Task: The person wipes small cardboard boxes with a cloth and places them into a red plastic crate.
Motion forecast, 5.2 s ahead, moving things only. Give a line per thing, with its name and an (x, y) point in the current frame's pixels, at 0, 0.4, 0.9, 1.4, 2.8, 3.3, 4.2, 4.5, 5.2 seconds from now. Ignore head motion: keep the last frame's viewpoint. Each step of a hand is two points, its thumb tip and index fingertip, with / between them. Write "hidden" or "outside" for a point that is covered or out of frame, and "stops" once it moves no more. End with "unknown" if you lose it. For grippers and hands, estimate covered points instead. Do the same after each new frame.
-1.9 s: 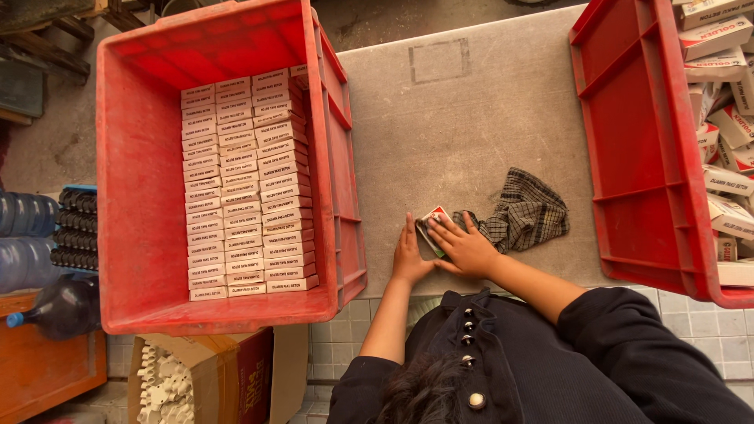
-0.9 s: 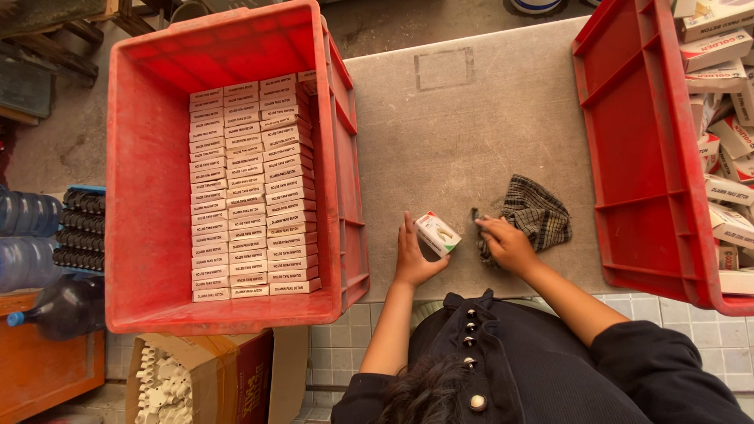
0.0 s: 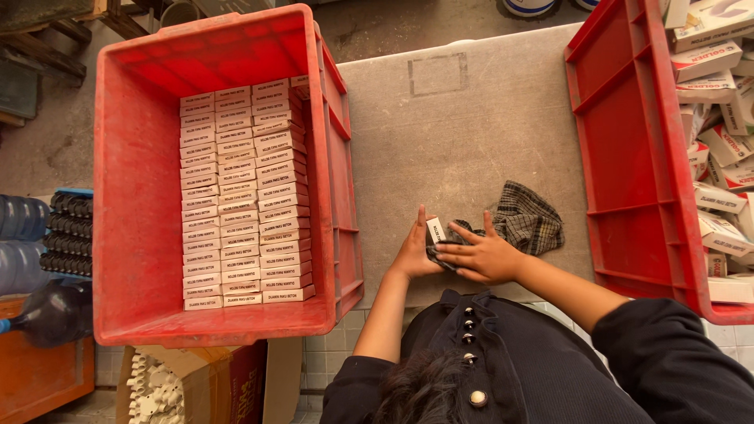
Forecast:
left hand: (446, 268)/(421, 206) (451, 266)/(419, 205) (449, 266)/(418, 205) (447, 266)/(421, 203) (432, 273)/(412, 214) (429, 273)/(409, 214) (431, 272)/(405, 211) (431, 271)/(408, 211) (443, 261)/(429, 198)
right hand: (456, 271)/(439, 256) (455, 280)/(437, 261) (455, 281)/(437, 260) (454, 284)/(436, 260) (435, 266)/(431, 226) (424, 281)/(414, 243) (422, 270)/(413, 240) (465, 257)/(442, 257) (450, 279)/(435, 250)

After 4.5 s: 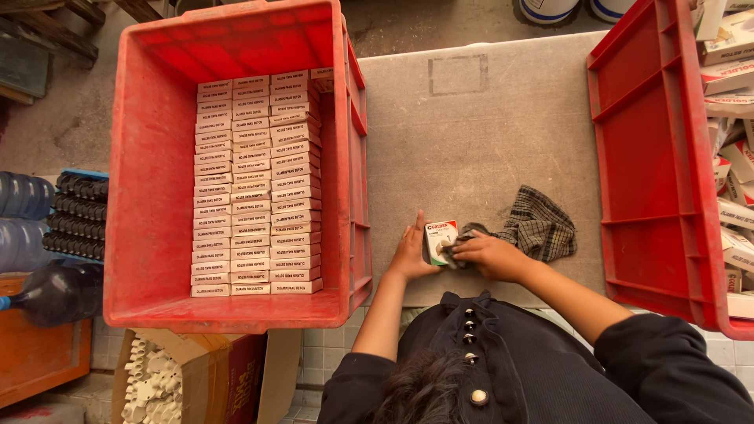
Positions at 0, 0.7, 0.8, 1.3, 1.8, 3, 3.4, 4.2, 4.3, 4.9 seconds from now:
small white cardboard box: (442, 243) (453, 232) (454, 232) (452, 233) (456, 230) (436, 235) (440, 233) (446, 225) stops
left hand: (440, 271)/(420, 210) (453, 261)/(443, 197) (457, 263)/(445, 198) (453, 263)/(440, 199) (461, 260)/(446, 196) (440, 264)/(424, 206) (444, 263)/(424, 203) (446, 255)/(434, 203) (446, 253)/(435, 201) (446, 255)/(430, 198)
right hand: (475, 258)/(452, 258) (461, 280)/(447, 249) (457, 266)/(445, 235) (458, 258)/(442, 234) (456, 243)/(444, 226) (438, 255)/(428, 227) (440, 257)/(432, 227) (439, 250)/(438, 217) (450, 264)/(442, 233) (454, 253)/(443, 228)

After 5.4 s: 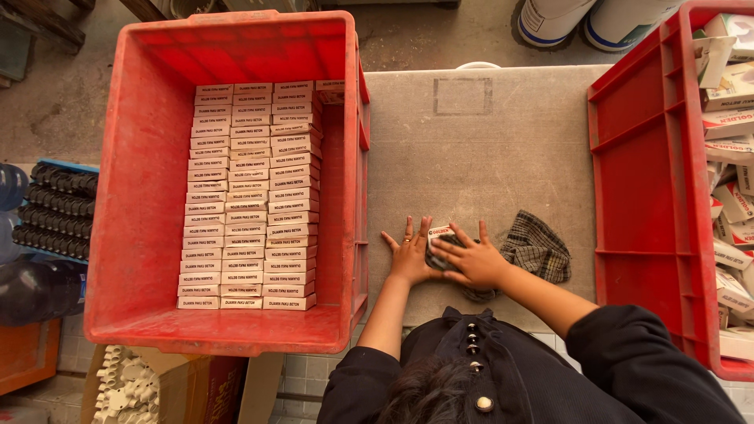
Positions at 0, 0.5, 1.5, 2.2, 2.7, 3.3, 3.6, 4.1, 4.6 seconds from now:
dark plaid cloth: (520, 252) (519, 252) (495, 252) (489, 249) (492, 248) (492, 251) (489, 252) (498, 252) (496, 254)
left hand: (440, 276)/(426, 218) (436, 269)/(415, 213) (439, 269)/(421, 214) (439, 273)/(422, 215) (440, 274)/(423, 216) (446, 273)/(418, 215) (439, 272)/(421, 215) (443, 273)/(423, 214) (441, 267)/(451, 211)
right hand: (442, 274)/(431, 249) (437, 274)/(428, 249) (455, 234)/(456, 226) (440, 239)/(448, 219) (454, 247)/(436, 235) (439, 243)/(424, 228) (457, 271)/(435, 265) (463, 257)/(448, 244) (458, 271)/(442, 259)

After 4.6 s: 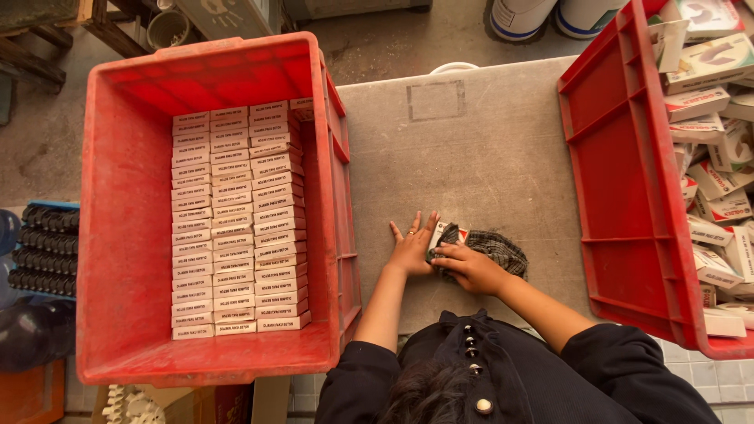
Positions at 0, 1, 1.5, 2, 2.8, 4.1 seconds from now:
left hand: (432, 269)/(436, 213) (454, 272)/(431, 207) (450, 271)/(429, 207) (448, 267)/(428, 206) (431, 277)/(421, 213) (425, 275)/(417, 214)
right hand: (448, 272)/(431, 262) (449, 246)/(440, 238) (456, 258)/(443, 252) (455, 264)/(444, 258) (445, 238)/(431, 225) (464, 271)/(440, 267)

